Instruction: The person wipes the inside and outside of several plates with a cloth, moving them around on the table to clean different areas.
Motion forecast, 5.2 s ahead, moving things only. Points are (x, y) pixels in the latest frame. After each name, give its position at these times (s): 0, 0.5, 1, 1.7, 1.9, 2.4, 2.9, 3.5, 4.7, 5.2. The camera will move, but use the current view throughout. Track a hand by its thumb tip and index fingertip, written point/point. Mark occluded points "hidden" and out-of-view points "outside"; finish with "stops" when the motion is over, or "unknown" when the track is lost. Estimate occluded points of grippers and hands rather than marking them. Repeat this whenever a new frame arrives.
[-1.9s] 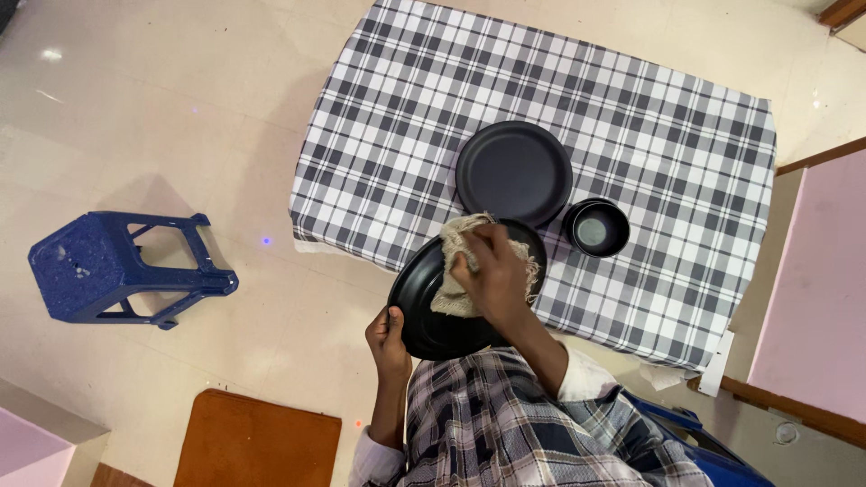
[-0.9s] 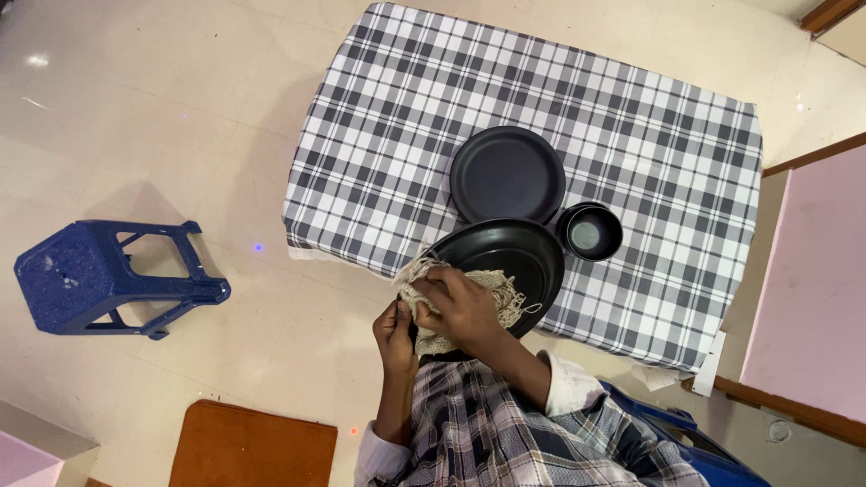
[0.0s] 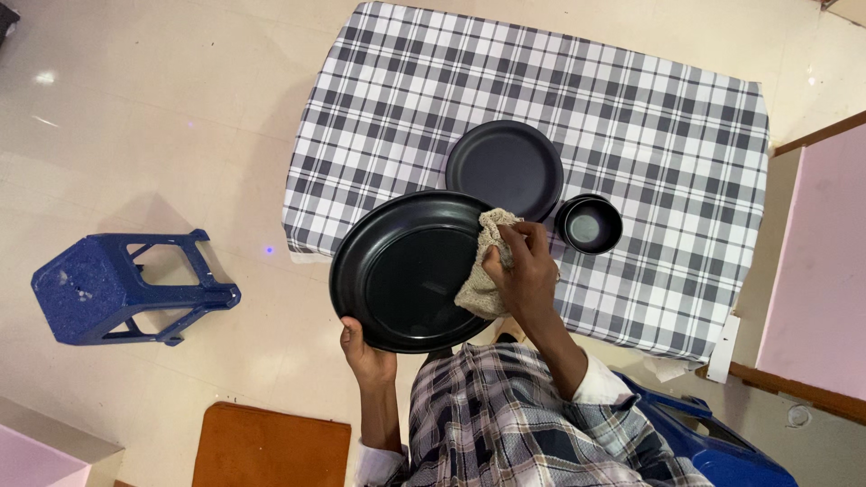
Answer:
black round plate: (422, 272) (438, 275) (422, 265) (439, 280) (438, 277) (431, 268) (425, 252) (430, 257) (443, 271) (437, 262)
beige frayed cloth: (490, 265) (487, 269) (486, 283) (491, 283) (491, 286) (493, 293) (483, 273) (494, 263) (498, 266) (493, 278)
left hand: (345, 320)/(363, 300) (360, 317)/(378, 296) (348, 314)/(367, 292) (366, 320)/(383, 304) (367, 316)/(385, 295) (362, 309)/(378, 288) (364, 310)/(381, 287) (372, 312)/(389, 291) (381, 320)/(400, 299) (378, 317)/(397, 296)
right hand: (491, 249)/(501, 228) (475, 251)/(483, 233) (484, 272)/(491, 253) (486, 262)/(491, 244) (485, 269)/(497, 251) (492, 303)/(495, 271) (474, 278)/(477, 257) (480, 271)/(482, 249) (485, 270)/(487, 246) (479, 281)/(482, 256)

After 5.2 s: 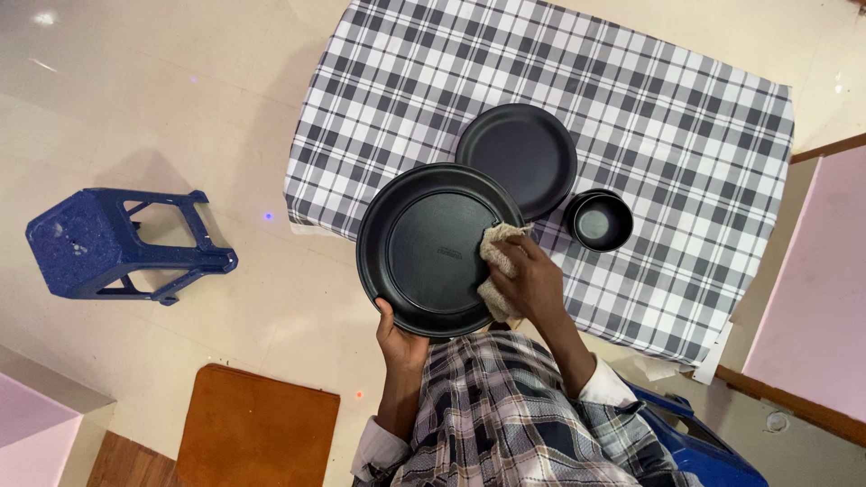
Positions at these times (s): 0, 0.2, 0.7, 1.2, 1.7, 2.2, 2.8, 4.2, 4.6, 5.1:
black round plate: (442, 250) (439, 254) (450, 259) (461, 281) (477, 283) (473, 280) (468, 281) (477, 273) (470, 250) (444, 267)
beige frayed cloth: (499, 271) (485, 286) (503, 246) (483, 263) (460, 300) (458, 293) (457, 286) (546, 356) (526, 353) (527, 348)
left hand: (380, 302)/(400, 281) (375, 303)/(396, 282) (382, 306)/(401, 286) (386, 316)/(404, 297) (402, 304)/(414, 300) (401, 304)/(415, 298) (399, 302)/(414, 294) (457, 328)/(468, 320) (442, 334)/(403, 257) (396, 295)/(384, 274)
right hand: (486, 272)/(490, 247) (475, 289)/(476, 265) (487, 248)/(491, 223) (458, 246)/(461, 218) (420, 326)/(405, 294) (420, 312)/(415, 283) (423, 297)/(419, 271) (539, 297)/(539, 307) (526, 304)/(516, 297) (497, 305)/(514, 318)

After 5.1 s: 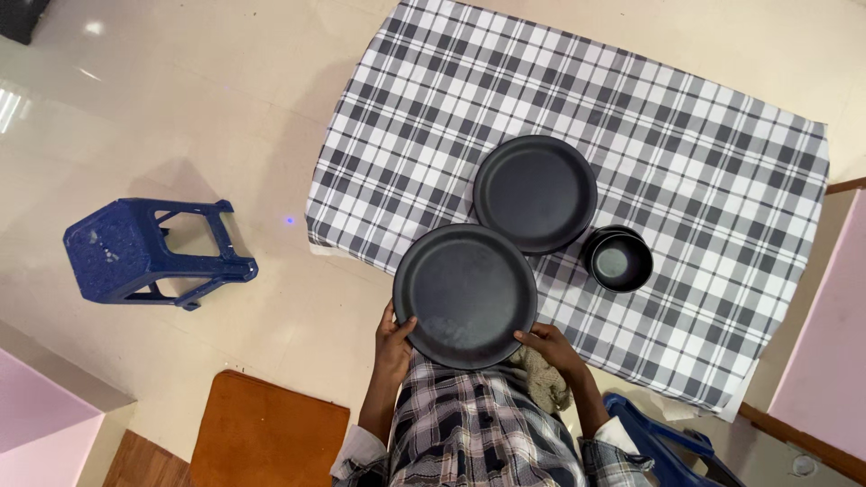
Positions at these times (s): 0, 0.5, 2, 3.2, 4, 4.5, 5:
black round plate: (465, 296) (436, 254) (399, 195) (391, 184) stops
black round plate: (534, 193) (534, 193) (534, 193) (550, 197) (516, 207) (497, 237) (500, 266)
beige frayed cloth: (544, 379) (501, 342) (436, 274) (525, 284) (534, 293) (540, 260) (485, 242)
left hand: (415, 319)/(403, 296) (392, 273)/(383, 254) (362, 220)/(348, 201) (505, 212)/(491, 185) (470, 223)/(462, 216) (441, 253)/(452, 251) (443, 273)/(451, 280)
right hand: (515, 333)/(532, 346) (482, 291)/(482, 300) (433, 230)/(447, 243) (553, 254)/(549, 261) (538, 256)/(542, 272) (550, 251)/(558, 236) (463, 247)/(476, 211)

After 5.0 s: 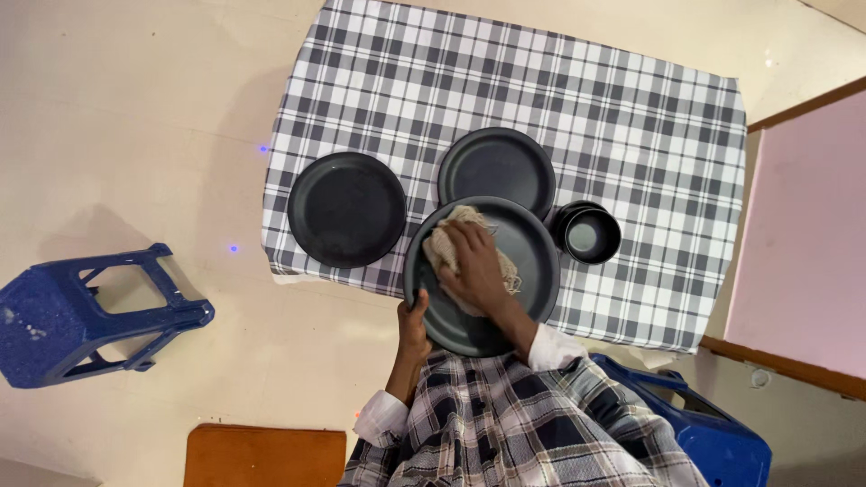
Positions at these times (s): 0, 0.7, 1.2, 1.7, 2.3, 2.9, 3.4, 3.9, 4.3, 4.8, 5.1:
black round plate: (482, 276) (486, 292) (480, 296) (456, 280) (451, 290) (451, 279) (481, 311) (503, 328) (493, 315) (470, 273) (492, 290)
beige frayed cloth: (463, 257) (489, 272) (446, 299) (488, 334) (519, 288) (518, 323) (532, 312) (466, 331) (480, 305) (446, 343) (443, 339)
left hand: (424, 292)/(434, 297) (410, 297)/(407, 322) (394, 305)/(420, 301) (397, 307)/(407, 304) (400, 323)/(402, 309) (372, 319)/(382, 294) (428, 341)/(432, 321) (437, 360)/(434, 324) (440, 343)/(443, 334) (370, 324)/(424, 307) (384, 318)/(431, 301)
right hand: (442, 267)/(448, 227) (470, 260)/(481, 228) (421, 297)/(423, 260) (479, 331)/(491, 304) (508, 279)/(525, 251) (508, 322)/(520, 293) (524, 293)/(550, 268) (433, 327)/(447, 291) (462, 288)/(484, 258) (420, 357)/(419, 317) (410, 334)/(412, 296)

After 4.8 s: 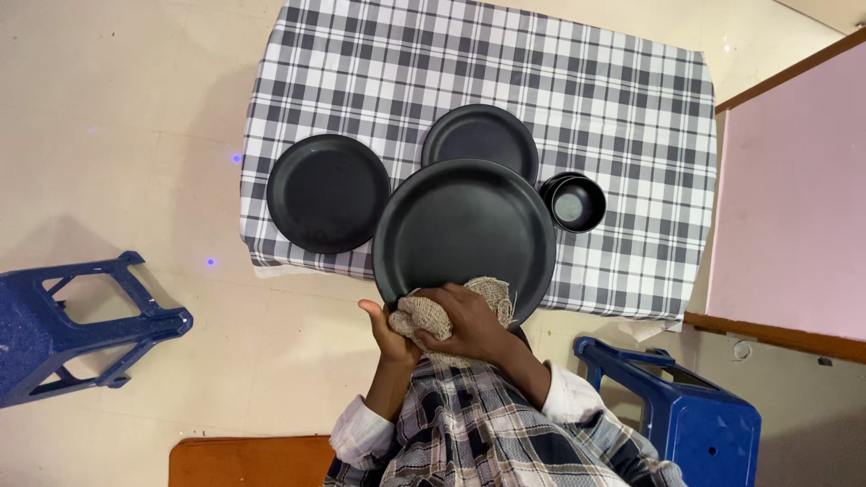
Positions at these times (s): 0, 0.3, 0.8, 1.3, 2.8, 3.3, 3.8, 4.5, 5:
black round plate: (464, 249) (487, 265) (488, 274) (486, 286) (434, 250) (409, 239) (411, 245) (446, 275) (447, 285)
beige frayed cloth: (447, 317) (443, 312) (437, 294) (433, 284) (517, 274) (460, 308) (438, 339) (488, 264) (493, 278)
left hand: (366, 308)/(419, 289) (379, 302)/(425, 283) (437, 319)/(430, 308) (446, 324)/(442, 317) (405, 312)/(394, 287) (386, 305)/(384, 288) (385, 305)/(396, 290) (415, 338)/(414, 337) (404, 346)/(399, 326)
right hand: (421, 333)/(417, 292) (409, 311)/(409, 270) (409, 292)/(415, 255) (410, 306)/(408, 271) (512, 259)/(533, 236) (448, 342)/(444, 300) (419, 377)/(418, 333) (464, 268)/(471, 216) (479, 272)/(484, 228)

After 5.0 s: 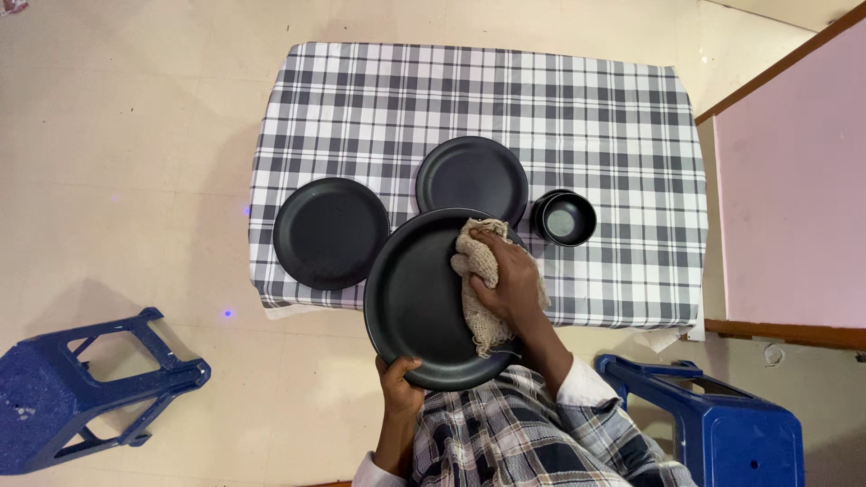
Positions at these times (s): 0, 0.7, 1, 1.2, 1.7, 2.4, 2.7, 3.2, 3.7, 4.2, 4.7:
black round plate: (449, 299) (444, 273) (453, 275) (454, 279) (451, 281) (563, 287) (616, 268) (620, 237) (621, 233) (620, 234) (613, 235)
beige frayed cloth: (487, 281) (478, 302) (464, 286) (460, 319) (518, 283) (617, 344) (670, 322) (674, 264) (673, 259) (673, 259) (669, 264)
left hand: (414, 364)/(407, 345) (406, 327)/(399, 306) (412, 329)/(410, 312) (399, 323)/(409, 307) (394, 320)/(405, 304) (507, 286)/(509, 279) (561, 265)/(547, 255) (556, 259)/(548, 241) stops
right hand: (473, 277)/(471, 235) (464, 299)/(469, 265) (436, 305)/(433, 266) (446, 354)/(429, 317) (511, 276)/(524, 248) (623, 327)/(628, 313) (670, 307)/(683, 296) (672, 247)/(683, 239) (667, 242)/(687, 231) (667, 243)/(683, 230) (663, 249)/(674, 235)

